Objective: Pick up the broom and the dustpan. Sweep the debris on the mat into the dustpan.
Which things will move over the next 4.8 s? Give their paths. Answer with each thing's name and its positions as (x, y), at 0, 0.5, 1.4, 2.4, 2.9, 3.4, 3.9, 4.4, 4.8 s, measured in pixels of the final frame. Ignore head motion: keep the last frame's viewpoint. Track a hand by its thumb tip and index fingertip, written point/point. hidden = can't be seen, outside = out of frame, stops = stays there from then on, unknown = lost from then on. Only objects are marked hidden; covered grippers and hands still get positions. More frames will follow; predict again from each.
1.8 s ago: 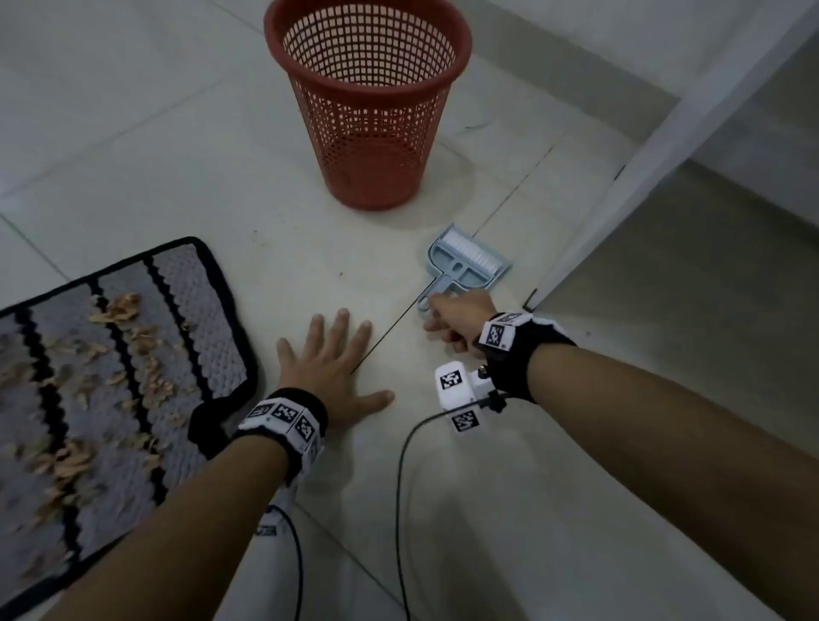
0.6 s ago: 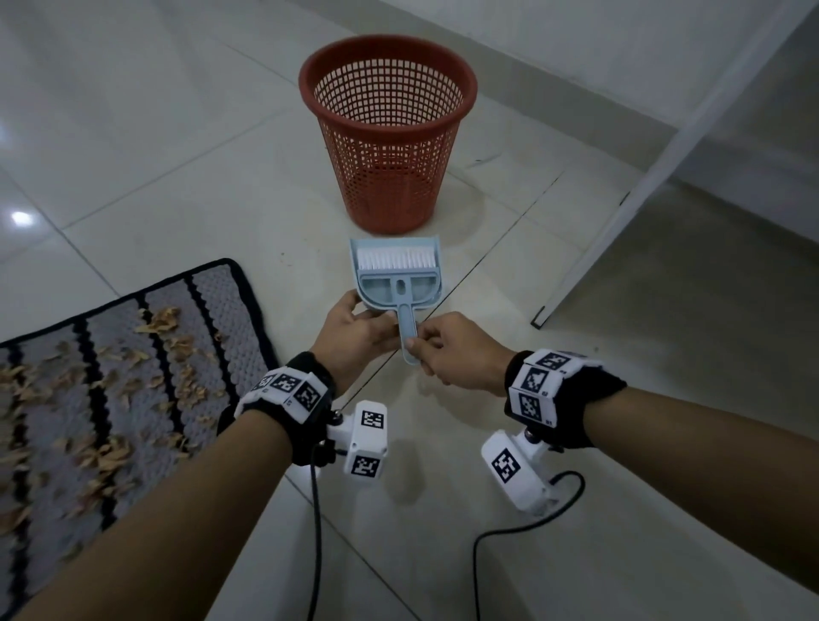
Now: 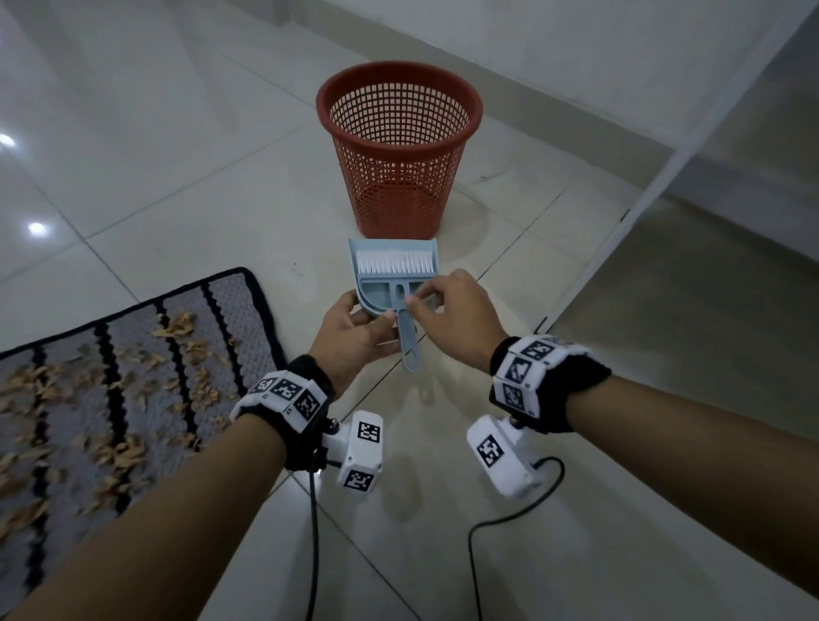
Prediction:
light blue dustpan: (394, 277) (368, 261) (32, 355) outside outside outside outside outside outside
small blue hand brush: (397, 279) (372, 263) (89, 238) outside outside outside outside outside outside
tan debris flakes: (141, 394) (141, 394) (141, 394) (141, 394) (141, 394) outside outside outside outside
left hand: (394, 314)/(385, 295) (375, 303)/(367, 287) (4, 402)/outside outside outside outside outside outside outside
right hand: (406, 297)/(416, 305) (388, 277)/(387, 294) (125, 258)/(126, 200) outside outside outside outside outside outside

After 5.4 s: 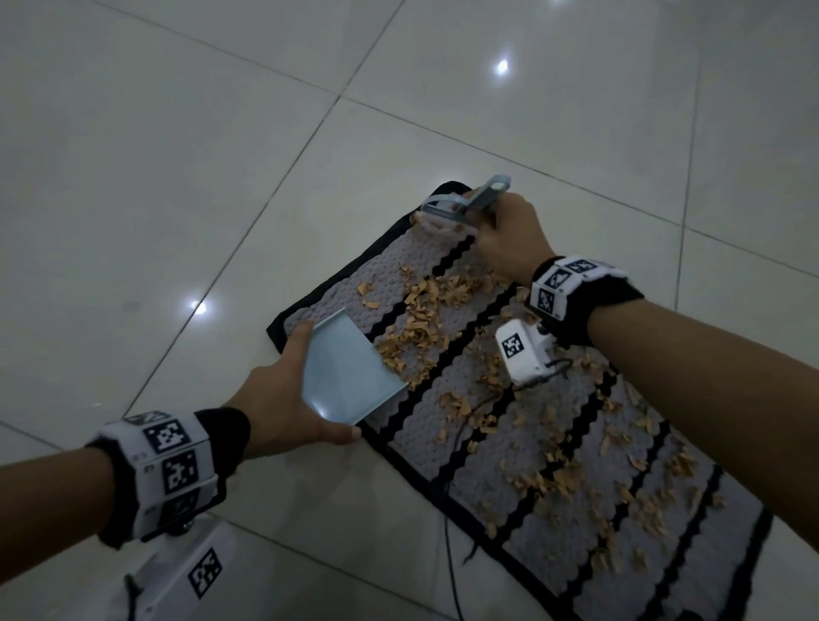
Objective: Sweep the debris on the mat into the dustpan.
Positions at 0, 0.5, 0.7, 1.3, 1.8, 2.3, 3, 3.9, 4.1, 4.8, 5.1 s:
light blue dustpan: (348, 370) (336, 375) (336, 375) (340, 374) (326, 390) (334, 400) (364, 394) (369, 389) (364, 386) (383, 364) (390, 349)
small blue hand brush: (457, 209) (444, 279) (448, 205) (443, 268) (402, 303) (391, 254) (539, 247) (407, 332) (383, 363) (471, 261) (465, 254)
tan debris flakes: (425, 316) (418, 344) (423, 337) (423, 339) (413, 347) (428, 340) (428, 340) (394, 367) (372, 396) (389, 373) (393, 358)
left hand: (361, 429)/(310, 317) (349, 433)/(299, 317) (349, 433)/(297, 316) (352, 433)/(298, 317) (338, 453)/(290, 332) (344, 466)/(300, 342) (378, 462)/(331, 339) (388, 450)/(329, 337) (389, 452)/(341, 335) (402, 426)/(341, 314) (404, 407)/(354, 298)
right hand: (478, 217)/(466, 214) (465, 283)/(446, 279) (470, 212)/(457, 210) (456, 268)/(439, 263) (420, 302)/(397, 295) (403, 254)/(387, 250) (548, 247)/(538, 238) (422, 347)/(411, 329) (403, 382)/(390, 356) (482, 262)/(472, 258) (480, 262)/(470, 259)

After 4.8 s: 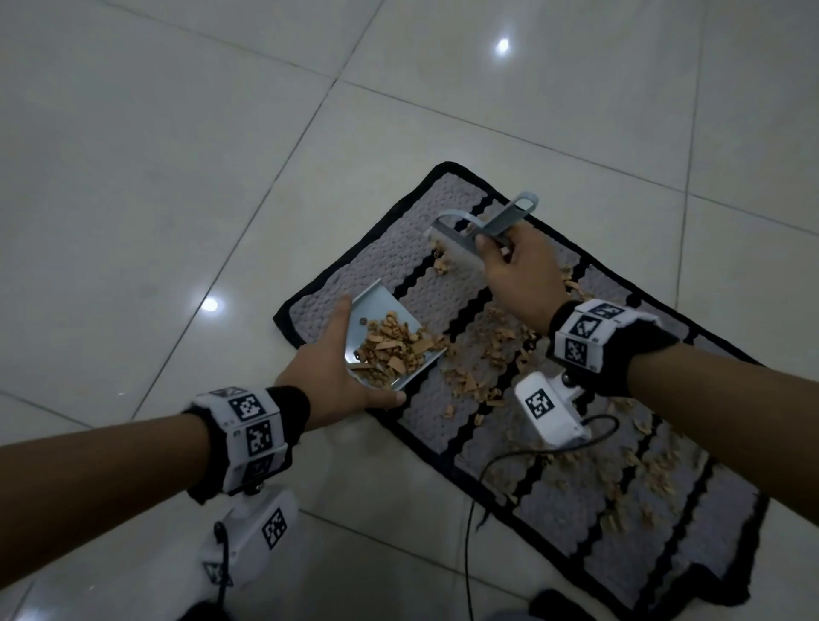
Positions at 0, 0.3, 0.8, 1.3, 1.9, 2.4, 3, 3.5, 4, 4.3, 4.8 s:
light blue dustpan: (388, 337) (393, 323) (381, 316) (381, 305) (376, 304) (374, 301) (371, 291) (373, 302) (366, 302) (353, 320) (365, 377)
small blue hand brush: (470, 233) (464, 227) (391, 310) (426, 238) (427, 249) (432, 212) (407, 285) (406, 243) (410, 284) (459, 242) (429, 311)
tan debris flakes: (394, 347) (398, 334) (381, 346) (382, 322) (379, 318) (374, 315) (373, 313) (373, 319) (365, 321) (352, 338) (365, 396)
left hand: (408, 394)/(345, 292) (409, 376)/(357, 276) (406, 383)/(368, 283) (399, 356)/(342, 264) (397, 350)/(336, 265) (387, 347)/(338, 257) (386, 346)/(342, 247) (387, 348)/(337, 263) (374, 358)/(339, 256) (364, 380)/(327, 272) (381, 436)/(325, 330)
right hand: (480, 233)/(470, 231) (478, 234)/(469, 232) (409, 328)/(397, 323) (443, 237)/(437, 239) (453, 252)/(433, 251) (455, 216)/(443, 223) (432, 284)/(417, 282) (421, 253)/(420, 263) (431, 286)/(424, 291) (476, 246)/(468, 244) (464, 314)/(439, 306)

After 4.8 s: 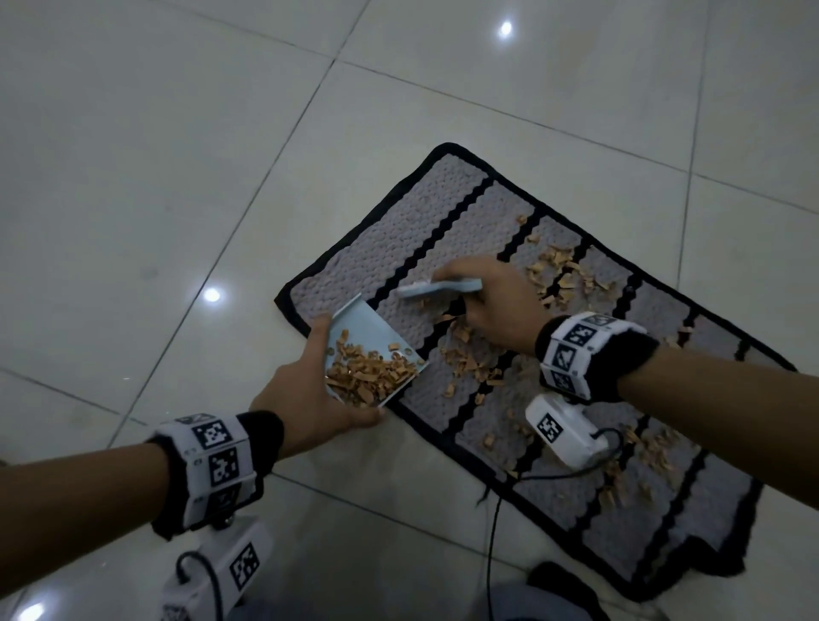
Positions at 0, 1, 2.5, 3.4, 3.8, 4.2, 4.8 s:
light blue dustpan: (369, 355) (389, 332) (390, 334) (387, 331) (388, 335) (383, 336) (386, 344)
small blue hand brush: (433, 289) (562, 211) (473, 239) (466, 395) (490, 339) (480, 348) (496, 292)
tan debris flakes: (369, 374) (384, 350) (387, 353) (382, 347) (382, 353) (378, 353) (381, 360)
left hand: (385, 411)/(328, 308) (389, 394)/(362, 280) (398, 393)/(363, 281) (386, 389)/(369, 275) (387, 398)/(366, 279) (380, 392)/(365, 279) (392, 402)/(356, 290)
right hand: (467, 292)/(442, 284) (576, 215)/(565, 211) (492, 242)/(478, 252) (478, 392)/(479, 402) (505, 334)/(502, 340) (492, 341)/(493, 351) (508, 287)/(506, 303)

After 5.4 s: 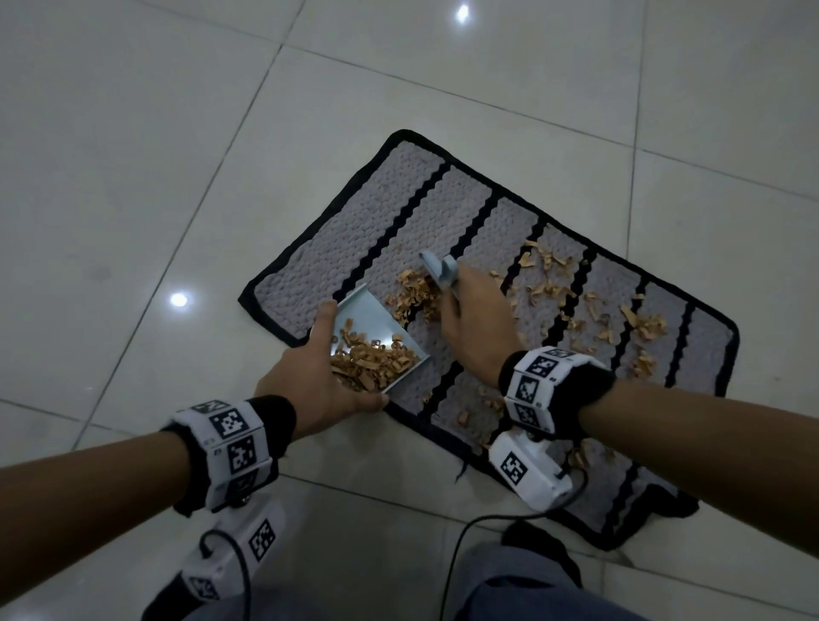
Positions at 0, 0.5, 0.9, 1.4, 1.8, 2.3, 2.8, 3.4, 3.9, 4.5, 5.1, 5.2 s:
small blue hand brush: (439, 269) (394, 317) (405, 243) (415, 296) (471, 323) (441, 244) (439, 258) (446, 218) (395, 306) (409, 272) (438, 264) (414, 282)
tan debris flakes: (371, 360) (375, 354) (380, 345) (382, 346) (380, 345) (373, 343) (379, 343) (375, 344) (375, 347) (360, 352) (366, 342) (368, 342)
left hand: (392, 395)/(329, 297) (391, 394)/(334, 296) (392, 387)/(335, 295) (391, 390)/(337, 294) (386, 390)/(334, 288) (386, 392)/(330, 291) (392, 392)/(331, 295) (392, 392)/(330, 296) (391, 394)/(329, 298) (382, 395)/(314, 306) (384, 388)/(326, 289) (385, 388)/(325, 290)
right hand: (447, 288)/(443, 287) (419, 324)/(403, 317) (424, 237)/(411, 241) (439, 297)/(424, 297) (482, 308)/(502, 311) (450, 235)/(449, 244) (451, 272)/(448, 276) (457, 226)/(453, 229) (419, 308)/(406, 308) (436, 268)/(418, 267) (448, 281)/(441, 279) (425, 302)/(417, 290)

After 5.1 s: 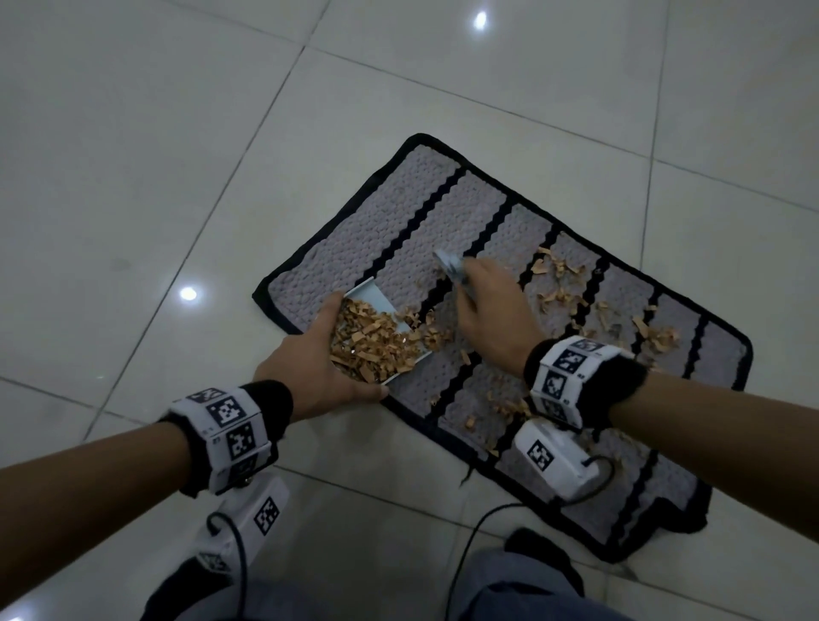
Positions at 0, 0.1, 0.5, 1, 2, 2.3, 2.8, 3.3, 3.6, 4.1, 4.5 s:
light blue dustpan: (376, 332) (378, 332) (372, 329) (375, 341) (376, 347) (367, 341) (387, 352) (392, 378) (399, 359) (417, 326) (434, 327)
small blue hand brush: (450, 268) (426, 285) (386, 329) (421, 291) (392, 302) (375, 352) (440, 285) (506, 282) (493, 302) (519, 246) (532, 319)
tan debris flakes: (376, 342) (378, 342) (369, 350) (376, 353) (377, 361) (368, 377) (389, 366) (394, 391) (399, 372) (418, 339) (433, 341)
left hand: (392, 388)/(338, 288) (393, 388)/(337, 289) (393, 388)/(339, 291) (397, 395)/(332, 299) (408, 402)/(332, 313) (401, 401)/(334, 318) (412, 410)/(346, 309) (417, 438)/(351, 331) (421, 420)/(354, 314) (440, 384)/(373, 282) (451, 390)/(397, 278)
right hand: (459, 285)/(453, 283) (436, 305)/(428, 292) (404, 341)/(391, 324) (438, 299)/(428, 298) (419, 315)/(405, 301) (400, 365)/(384, 352) (446, 281)/(446, 294) (522, 288)/(508, 274) (510, 337)/(496, 303) (543, 276)/(527, 241) (554, 336)/(534, 312)

